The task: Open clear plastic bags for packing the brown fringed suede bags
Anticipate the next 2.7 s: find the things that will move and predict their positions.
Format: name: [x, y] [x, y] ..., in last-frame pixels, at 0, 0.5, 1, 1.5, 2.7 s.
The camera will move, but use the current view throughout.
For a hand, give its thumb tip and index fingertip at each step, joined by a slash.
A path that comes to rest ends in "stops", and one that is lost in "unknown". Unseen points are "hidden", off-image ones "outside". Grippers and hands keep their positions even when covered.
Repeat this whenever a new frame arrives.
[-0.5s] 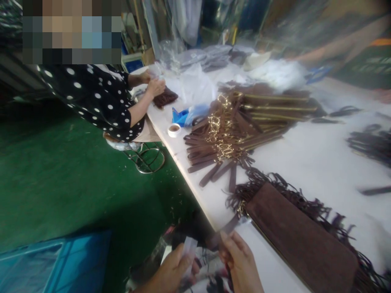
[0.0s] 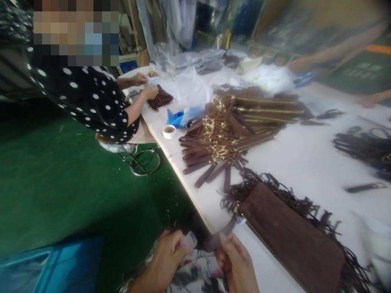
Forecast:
small clear plastic sleeve: [188, 242] [191, 243] [193, 246] [194, 246] [198, 250]
left hand: [192, 245]/[186, 252] [195, 246]/[195, 250] [196, 248]/[198, 249] [198, 248]/[195, 255] [203, 240]/[205, 258]

